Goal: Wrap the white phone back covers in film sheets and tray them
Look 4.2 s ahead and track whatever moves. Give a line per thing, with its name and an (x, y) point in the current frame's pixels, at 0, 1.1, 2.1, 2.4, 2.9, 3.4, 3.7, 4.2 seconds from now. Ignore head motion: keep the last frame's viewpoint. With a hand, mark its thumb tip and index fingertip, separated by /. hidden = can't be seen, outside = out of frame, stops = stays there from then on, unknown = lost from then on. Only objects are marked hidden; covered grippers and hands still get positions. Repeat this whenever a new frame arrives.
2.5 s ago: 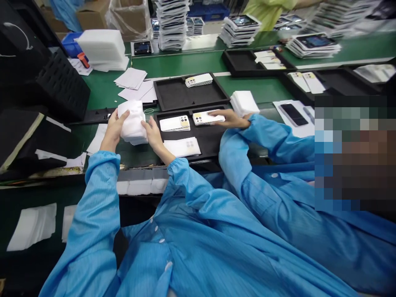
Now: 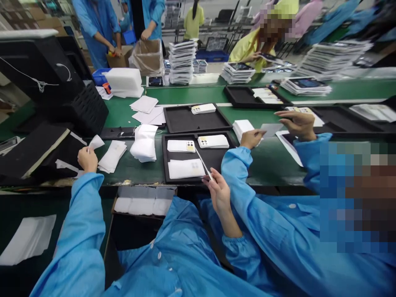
white phone back cover: (204, 163) (162, 187) (161, 193) (162, 191) (162, 190) (164, 187) (164, 188) (165, 191)
white film sleeve: (95, 143) (126, 174) (128, 173) (130, 175) (129, 176) (131, 176) (131, 177) (129, 181)
left hand: (92, 149)/(92, 148) (124, 171)/(125, 172) (136, 172)/(134, 169) (138, 175)/(137, 171) (136, 174)/(135, 172) (134, 174)/(137, 172) (134, 175)/(137, 173) (137, 176)/(142, 177)
right hand: (209, 179)/(210, 170) (169, 202)/(173, 188) (172, 206)/(173, 187) (171, 203)/(173, 184) (171, 203)/(175, 185) (173, 200)/(177, 183) stops

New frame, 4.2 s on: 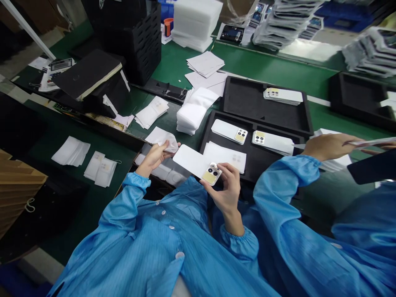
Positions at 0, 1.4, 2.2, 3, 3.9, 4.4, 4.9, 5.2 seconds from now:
white phone back cover: (197, 164) (191, 162) (181, 156) (176, 154) (184, 157) (198, 158) (188, 161) (202, 154)
white film sleeve: (162, 139) (168, 147) (168, 147) (169, 147) (183, 155) (197, 157) (185, 160) (199, 154)
left hand: (172, 138)/(175, 141) (178, 153)/(178, 148) (185, 158)/(186, 159) (185, 149)/(187, 144) unknown
right hand: (202, 179)/(215, 165) (196, 177)/(209, 164) (184, 173)/(200, 162) (177, 178)/(192, 157) (182, 164)/(185, 159) (198, 164)/(198, 148) (216, 156)/(204, 158) (221, 152)/(217, 149)

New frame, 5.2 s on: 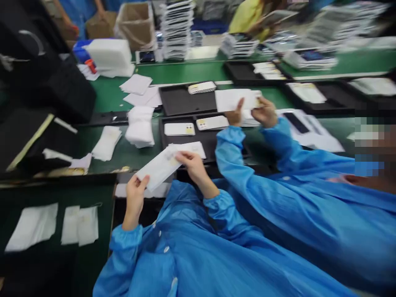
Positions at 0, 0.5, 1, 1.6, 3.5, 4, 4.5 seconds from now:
white phone back cover: (162, 166) (153, 161) (107, 140) (110, 143) (110, 148) stops
white film sleeve: (160, 167) (152, 162) (107, 140) (110, 143) (110, 148) stops
white film sleeve: hidden hidden hidden hidden (147, 125) (133, 129) (106, 138)
left hand: (148, 176)/(145, 171) (150, 176)/(141, 160) (115, 147)/(105, 140) (115, 149)/(99, 143) (152, 132)/(155, 127) unknown
right hand: (174, 157)/(173, 155) (166, 157)/(163, 155) (159, 170)/(158, 169) (159, 158)/(158, 158) unknown

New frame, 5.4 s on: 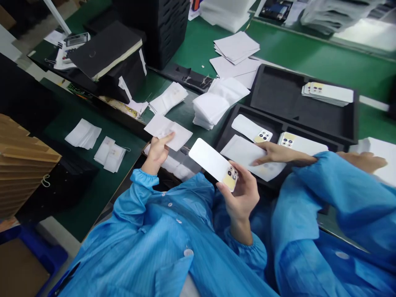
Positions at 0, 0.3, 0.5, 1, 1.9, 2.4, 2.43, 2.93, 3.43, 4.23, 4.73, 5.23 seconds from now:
white phone back cover: (213, 163) (205, 166) (204, 166) (210, 165) (207, 167) (203, 172) (203, 172) (210, 169) (201, 160) (191, 157) (180, 144) (182, 154)
white film sleeve: (168, 132) (168, 131) (166, 130) (174, 138) (165, 135) (169, 138) (169, 138) (172, 140) (177, 148) (182, 149) (170, 131) (179, 151)
left hand: (178, 132)/(170, 121) (176, 129)/(170, 126) (175, 128)/(169, 126) (187, 141)/(182, 131) (179, 134)/(173, 132) (181, 137)/(177, 135) (181, 137)/(178, 135) (187, 147)/(182, 140) (195, 156)/(189, 145) (200, 161)/(197, 158) (193, 139)/(196, 133) (193, 155)/(196, 150)
right hand: (215, 181)/(233, 165) (208, 184)/(225, 166) (207, 183)/(224, 165) (211, 183)/(230, 164) (209, 184)/(227, 167) (209, 187)/(221, 170) (209, 187)/(221, 170) (214, 184)/(229, 167) (203, 175)/(216, 163) (196, 171)/(207, 159) (205, 168)/(207, 156) (199, 168)/(202, 160)

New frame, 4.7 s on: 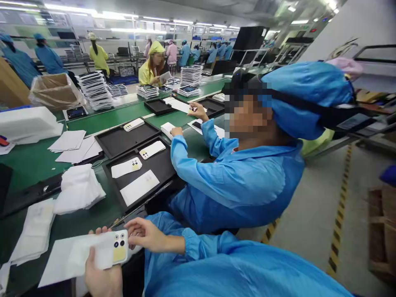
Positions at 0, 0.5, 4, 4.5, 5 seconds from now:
white phone back cover: (99, 251) (109, 256) (37, 239) stops
white film sleeve: (75, 257) (104, 258) (37, 239) stops
white phone back cover: (126, 167) (126, 167) hidden (126, 178) (131, 173)
left hand: (92, 243)/(92, 233) (109, 252)/(112, 239) unknown
right hand: (123, 249)/(122, 230) (124, 254)/(126, 235) (170, 146)/(169, 137) (163, 142)/(160, 136) (129, 172)/(132, 168)

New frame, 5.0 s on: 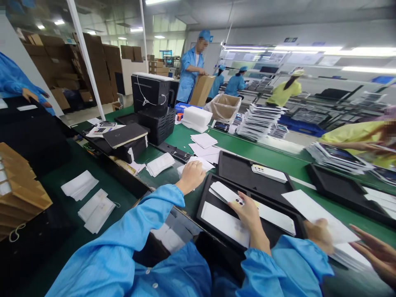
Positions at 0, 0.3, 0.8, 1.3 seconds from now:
white phone back cover: (226, 194) (240, 194) (241, 193) (236, 201)
white film sleeve: hidden (199, 165) (203, 164) (209, 170)
left hand: (203, 170)/(202, 166) (202, 170)/(202, 171) (206, 159)/(208, 160) (205, 151)/(204, 156)
right hand: (234, 193)/(238, 194) (238, 201)/(251, 197) (238, 209)/(258, 203) (237, 222)/(258, 211)

